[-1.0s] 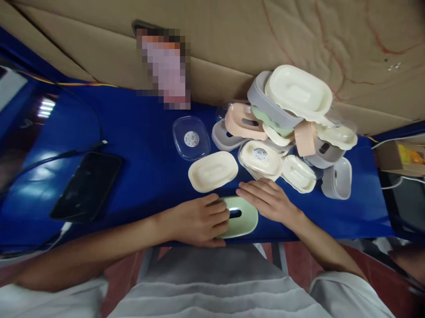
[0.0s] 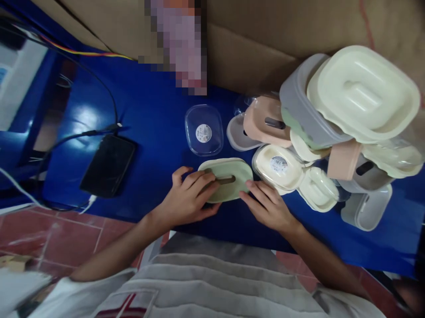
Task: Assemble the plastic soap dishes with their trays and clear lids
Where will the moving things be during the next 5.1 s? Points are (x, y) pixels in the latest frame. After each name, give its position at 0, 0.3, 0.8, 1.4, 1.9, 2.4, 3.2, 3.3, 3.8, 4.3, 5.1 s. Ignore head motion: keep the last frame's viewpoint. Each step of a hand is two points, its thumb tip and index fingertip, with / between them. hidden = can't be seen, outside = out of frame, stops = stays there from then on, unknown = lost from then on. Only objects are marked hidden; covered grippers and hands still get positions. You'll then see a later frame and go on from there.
green slotted soap dish: (225, 179) (221, 170) (225, 181) (232, 189) (230, 190) (231, 191) (156, 167) stops
cream oval tray: (224, 173) (220, 172) (225, 182) (230, 190) hidden hidden hidden hidden hidden hidden hidden
clear lid with sticker: (278, 166) (278, 166) (278, 166) (273, 168) (230, 190) (231, 191) (155, 167) stops
cream oval tray: (278, 170) (278, 170) (278, 170) (278, 170) (278, 170) (278, 170) (243, 183) (234, 189) (212, 195) (210, 192) (219, 190)
gray slotted soap dish: (243, 133) (243, 133) (243, 133) (243, 133) (243, 133) (243, 133) (243, 133) (243, 133) (243, 133) (241, 143) (220, 188)
left hand: (217, 197)/(223, 184) (213, 194)/(220, 179) (212, 200)/(223, 191) (218, 209)/(220, 176) (219, 209)/(219, 173) (219, 210)/(221, 177) (208, 209)/(224, 200) (224, 211)/(239, 204) (201, 215)/(209, 213) (199, 210)/(206, 202) (204, 210)/(210, 196)
right hand: (249, 202)/(236, 197) (249, 198)/(234, 189) (248, 201)/(235, 194) (272, 192)/(275, 177) (238, 209)/(227, 200) (242, 206)/(231, 199) (246, 207)/(240, 203) (240, 214)/(232, 209) (257, 193)/(252, 175) (231, 164)/(225, 146) (238, 207)/(221, 202)

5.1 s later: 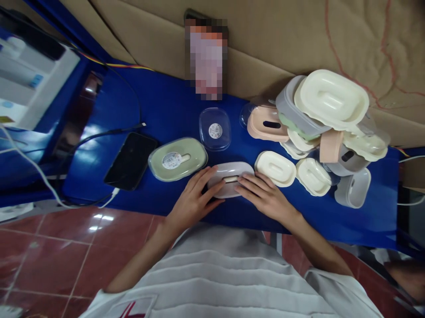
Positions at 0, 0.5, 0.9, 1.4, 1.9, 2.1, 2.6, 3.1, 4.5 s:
cream oval tray: (230, 180) (222, 188) (204, 179) hidden hidden hidden hidden hidden hidden
gray slotted soap dish: (230, 179) (221, 189) (203, 179) (201, 169) (201, 173) (202, 178) (204, 179) (204, 178) (189, 163)
clear lid with sticker: (215, 130) (215, 130) (233, 144) (205, 165) (202, 171) (202, 175) (204, 176) (205, 175) (190, 160)
cream oval tray: (275, 169) (275, 169) (275, 169) (275, 169) (275, 169) (275, 169) (275, 169) (275, 169) (259, 184)
left hand: (219, 197)/(227, 181) (211, 205)/(216, 190) (193, 195)/(197, 183) (196, 186)/(184, 158) (196, 190)/(189, 167) (194, 194)/(190, 176) (194, 196)/(193, 182) (194, 195)/(193, 182) (232, 200)/(245, 193)
right hand: (249, 193)/(234, 189) (231, 162)/(213, 151) (227, 159)/(232, 143) (211, 185)/(195, 173) (210, 190)/(190, 183) (210, 191)/(193, 187) (212, 192)/(195, 192) (215, 192)/(197, 195) (267, 194)/(265, 177)

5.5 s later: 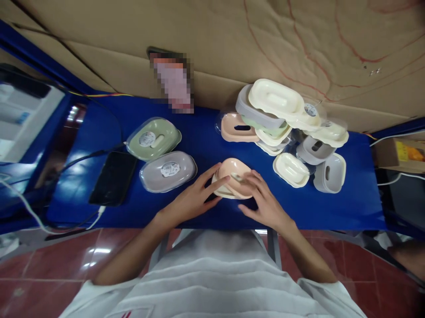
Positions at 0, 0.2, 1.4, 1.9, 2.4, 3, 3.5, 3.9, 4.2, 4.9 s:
peach slotted soap dish: (235, 177) (232, 175) (232, 181) (228, 182) (213, 196) (143, 195) stops
clear lid with sticker: hidden hidden (286, 168) (230, 182) (213, 195) (140, 196) stops
cream oval tray: (291, 170) (291, 170) (291, 170) (291, 170) (291, 170) (283, 175) (243, 191) (224, 185) (211, 184) (213, 181)
gray slotted soap dish: (329, 173) (329, 173) (329, 173) (329, 173) (329, 173) (329, 173) (314, 180) (268, 182) (234, 182) (214, 181)
left hand: (217, 195)/(228, 178) (217, 192)/(227, 183) (218, 197)/(225, 192) (218, 197)/(220, 175) (203, 212)/(202, 195) (207, 217)/(217, 210) (226, 204)/(227, 199) (216, 203)/(229, 191) (210, 199)/(223, 186) (201, 199)/(209, 193)
right hand: (244, 202)/(239, 185) (240, 195)/(230, 182) (278, 187)/(285, 172) (235, 202)/(225, 186) (221, 215)/(207, 204) (269, 191)/(273, 175) (304, 197)/(308, 187) (269, 206)/(263, 196) (252, 201)/(240, 198) (233, 196)/(218, 192)

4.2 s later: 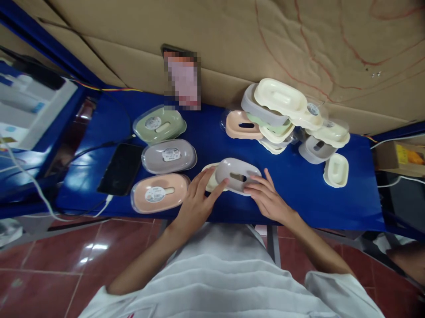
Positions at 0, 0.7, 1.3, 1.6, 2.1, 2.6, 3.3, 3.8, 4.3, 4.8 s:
cream oval tray: (216, 178) (217, 175) (219, 161) (227, 168) (235, 169) (234, 178) hidden hidden hidden hidden
gray slotted soap dish: (238, 176) (218, 174) (219, 160) (226, 167) (235, 170) (234, 179) (231, 185) (232, 186) (152, 127) (148, 111)
clear lid with sticker: hidden hidden hidden hidden (306, 162) (284, 182) (232, 184) (232, 183) (147, 123) (144, 105)
left hand: (213, 192)/(227, 179) (205, 192)/(213, 186) (211, 178)/(217, 170) (220, 185)/(223, 179) (224, 185)/(231, 181) (221, 194)/(226, 188) (220, 199)/(224, 176) (221, 199)/(226, 175) (158, 154)/(124, 121) (154, 139)/(110, 93)
right hand: (254, 196)/(243, 192) (235, 191)/(221, 186) (319, 170)/(331, 161) (291, 150)/(299, 132) (315, 168)/(321, 164) (280, 201)/(291, 188) (243, 203)/(231, 195) (242, 202)/(231, 195) (254, 192)/(254, 175) (255, 189)/(251, 173)

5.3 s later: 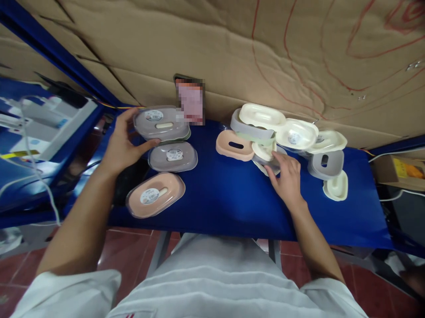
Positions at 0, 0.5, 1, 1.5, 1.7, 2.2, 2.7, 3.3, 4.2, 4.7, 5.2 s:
gray slotted soap dish: (272, 160) (275, 161) (275, 168) (274, 179) (275, 176) (287, 198) (293, 192) (241, 193) (239, 199) stops
cream oval tray: (264, 149) (264, 149) (264, 149) (264, 149) (264, 149) (264, 149) (254, 188) (241, 194) (236, 199) hidden hidden
clear lid with sticker: hidden hidden hidden hidden hidden hidden hidden hidden (297, 138) (241, 196) (241, 199)
peach slotted soap dish: (235, 146) (235, 146) (234, 189) (223, 184) (215, 170) (215, 166) stops
left hand: (161, 143)/(140, 110) (201, 190)/(207, 173) (225, 201)/(232, 196) (216, 198)/(224, 193) (218, 193)/(228, 184) (241, 202)/(252, 194) (246, 211)/(247, 204) (223, 212)/(236, 206) (228, 213)/(231, 210) (230, 215)/(229, 185) (229, 214)/(232, 186)
right hand: (268, 167)/(270, 151) (266, 169)/(264, 159) (270, 172)/(273, 155) (275, 196)/(274, 189) (274, 191)/(274, 183) (289, 216)/(288, 210) (291, 208)/(290, 197) (249, 210)/(239, 204) (290, 133)/(290, 131) (245, 212)/(241, 199) (244, 219)/(233, 209)

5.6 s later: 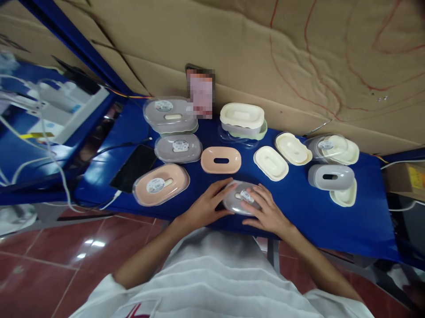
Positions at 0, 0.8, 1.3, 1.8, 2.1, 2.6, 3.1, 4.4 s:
peach slotted soap dish: (161, 185) (161, 185) (177, 189) (176, 178) stops
clear lid with sticker: (159, 185) (159, 185) (175, 189) (173, 177) stops
gray slotted soap dish: (242, 199) (175, 143) stops
clear lid with sticker: (244, 196) (174, 139) stops
peach slotted soap dish: (221, 160) (221, 160) (221, 160) (221, 160) (221, 160) (221, 160) (222, 159) (242, 191)
cream oval tray: (271, 163) (271, 163) (270, 165) (257, 183) (251, 186) (245, 196) (234, 197) (242, 191)
cream oval tray: (294, 149) (294, 149) (294, 149) (294, 149) (293, 148) (279, 181) stops
clear lid with sticker: hidden hidden hidden hidden hidden (290, 148) (290, 148) (261, 177)
left hand: (231, 210)/(237, 185) (170, 159)/(148, 128) (191, 198)/(189, 185) (228, 208)/(238, 198) (233, 202)/(242, 200) (231, 206)/(233, 205) (222, 210)/(224, 203) (230, 204)/(231, 176)
right hand: (242, 221)/(238, 204) (256, 196)/(253, 183) (269, 185)/(270, 173) (263, 199)/(262, 194) (293, 165)/(291, 159) (303, 181)/(298, 182) (238, 178)/(226, 167) (283, 169)/(269, 171)

